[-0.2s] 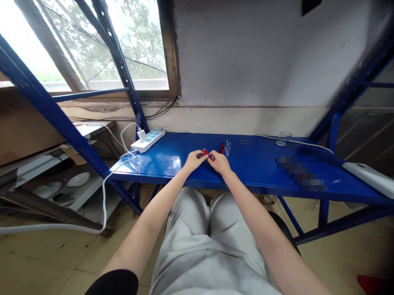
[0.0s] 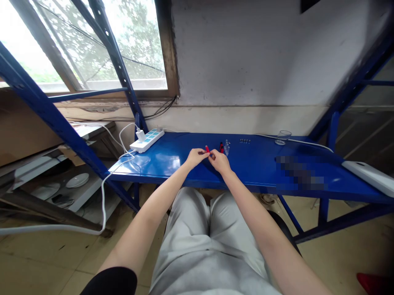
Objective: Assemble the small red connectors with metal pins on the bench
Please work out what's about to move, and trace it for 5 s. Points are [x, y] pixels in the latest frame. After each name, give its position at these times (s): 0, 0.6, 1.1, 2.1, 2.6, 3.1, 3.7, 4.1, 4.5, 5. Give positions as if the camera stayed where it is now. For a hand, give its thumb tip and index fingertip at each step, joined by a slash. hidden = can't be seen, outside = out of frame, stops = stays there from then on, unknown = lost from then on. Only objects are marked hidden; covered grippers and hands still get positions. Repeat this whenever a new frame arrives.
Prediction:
red connector with clear sleeve: [207, 150] [195, 148] [190, 148] stops
left hand: [209, 154]/[208, 155] [195, 151]/[194, 152] [191, 153]/[189, 154] [194, 154]/[192, 156] [220, 159]/[223, 147] [220, 155]/[222, 153] [217, 153]/[218, 152] [216, 151]/[217, 150] stops
right hand: [209, 156]/[209, 156] [209, 157]/[207, 155] [209, 157]/[207, 156] [234, 141]/[234, 143] [232, 153]/[231, 152] [228, 156]/[228, 155] [226, 155]/[228, 155] [226, 155]/[227, 156] [224, 156]/[225, 158] [224, 157]/[225, 158]

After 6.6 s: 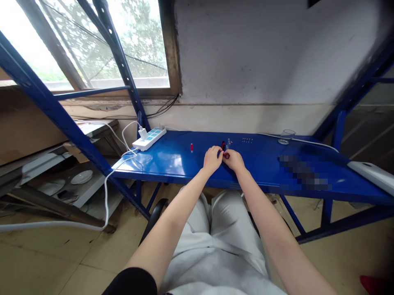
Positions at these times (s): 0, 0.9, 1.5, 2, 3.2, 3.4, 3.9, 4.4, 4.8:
red connector: [224, 153] [200, 147] [196, 148] stops
left hand: [221, 152]/[222, 152] [201, 143]/[200, 144] [197, 143]/[196, 144] [197, 144]/[197, 144] [221, 152]/[224, 140] [222, 153]/[226, 142] [220, 149]/[222, 149] [212, 152]/[211, 151] [211, 153]/[211, 152]
right hand: [223, 157]/[224, 157] [222, 156]/[222, 156] [222, 156]/[221, 156] [222, 156]/[222, 157] [233, 152]/[230, 153] [233, 153]/[230, 153] [229, 155]/[226, 154] stops

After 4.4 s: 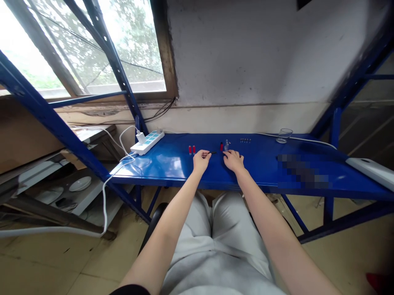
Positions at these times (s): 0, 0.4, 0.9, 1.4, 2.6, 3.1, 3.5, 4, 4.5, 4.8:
black connector: [212, 153] [211, 153] [211, 153] [211, 152] [215, 154] [220, 148] [209, 145] [200, 150] stops
clear plastic sleeve: [226, 147] [226, 147] [222, 146] [220, 150] [217, 153] hidden hidden hidden hidden hidden
left hand: [210, 154]/[210, 153] [210, 155]/[209, 153] [209, 155]/[209, 154] [208, 155]/[208, 153] [213, 154]/[212, 154] [221, 146]/[222, 146] [211, 140]/[211, 141] [204, 141]/[204, 141] [198, 148]/[201, 149] [195, 148]/[200, 148]
right hand: [225, 155]/[223, 152] [225, 156]/[223, 152] [227, 147]/[226, 147] [225, 147]/[225, 149] [220, 151]/[220, 153] [224, 146]/[221, 147] [224, 146]/[221, 147] [223, 147]/[221, 149] stops

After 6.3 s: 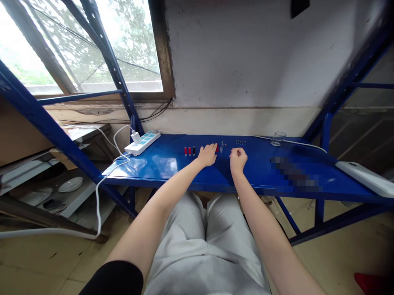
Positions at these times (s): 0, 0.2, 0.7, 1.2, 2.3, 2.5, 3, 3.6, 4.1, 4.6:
red connector: [217, 150] [216, 151] [214, 154] [211, 157] [206, 154] [206, 154] [206, 154] [208, 155] [212, 156] [212, 156]
clear plastic sleeve: hidden hidden hidden [221, 149] [219, 148] [215, 147] [214, 153] stops
left hand: [216, 154]/[217, 144] [218, 153]/[218, 142] [214, 151]/[215, 150] [210, 156]/[209, 157] [204, 155]/[203, 156] [203, 155]/[203, 156] [203, 156]/[203, 156] [204, 156]/[205, 155] [209, 162]/[209, 154] [209, 158]/[209, 155]
right hand: [235, 149]/[232, 152] [234, 150]/[231, 152] [227, 152]/[225, 154] [217, 155]/[219, 153] [215, 155]/[218, 151] [217, 154]/[216, 153] [220, 150]/[219, 152] [218, 150]/[219, 153] [218, 150]/[218, 152] [216, 152]/[216, 154]

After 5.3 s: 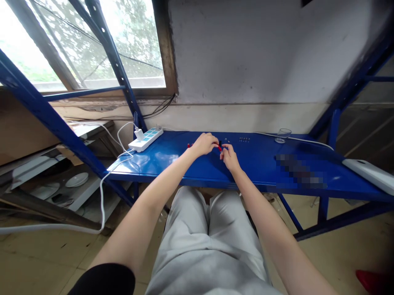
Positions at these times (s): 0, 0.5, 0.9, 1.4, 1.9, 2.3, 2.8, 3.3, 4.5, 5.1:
red connector: [219, 147] [203, 146] stops
black connector: [220, 142] [220, 142] [220, 142] [220, 142] [220, 142] [220, 142] [220, 142] hidden [210, 149] [210, 150]
left hand: [218, 146]/[219, 147] [207, 144]/[204, 146] [201, 144]/[202, 145] [200, 144]/[201, 144] [201, 144]/[202, 144] [212, 138]/[214, 138] [218, 150]/[218, 137] [220, 148]/[221, 139] [208, 149]/[208, 148] [209, 152]/[209, 150]
right hand: [224, 149]/[222, 146] [224, 148]/[221, 146] [223, 148]/[221, 147] [224, 148]/[220, 147] [225, 147]/[221, 147] [240, 144]/[234, 145] [246, 143]/[238, 144] [245, 143]/[237, 144] [218, 148]/[222, 145] [225, 144]/[223, 142]

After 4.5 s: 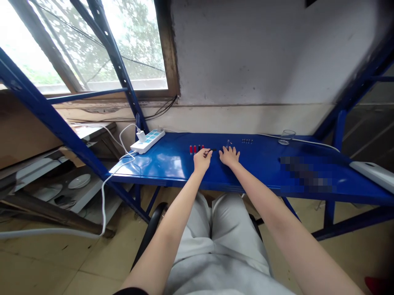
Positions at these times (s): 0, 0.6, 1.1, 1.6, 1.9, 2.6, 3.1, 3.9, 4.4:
clear plastic sleeve: [228, 144] [230, 140] [224, 149] [224, 150] [223, 151] [221, 151] hidden hidden hidden
left hand: [211, 152]/[211, 150] [211, 154]/[211, 152] [213, 155]/[213, 153] [214, 155]/[214, 154] [215, 155]/[214, 154] [217, 156]/[216, 154] [212, 154]/[212, 151] [200, 149]/[203, 151] [197, 149]/[201, 151]
right hand: [220, 150]/[224, 147] [228, 146]/[226, 144] [231, 143]/[231, 147] [231, 143]/[230, 148] [228, 144]/[227, 148] [222, 148]/[222, 151] [217, 155]/[217, 154] [215, 152]/[217, 153] [207, 155]/[209, 154]

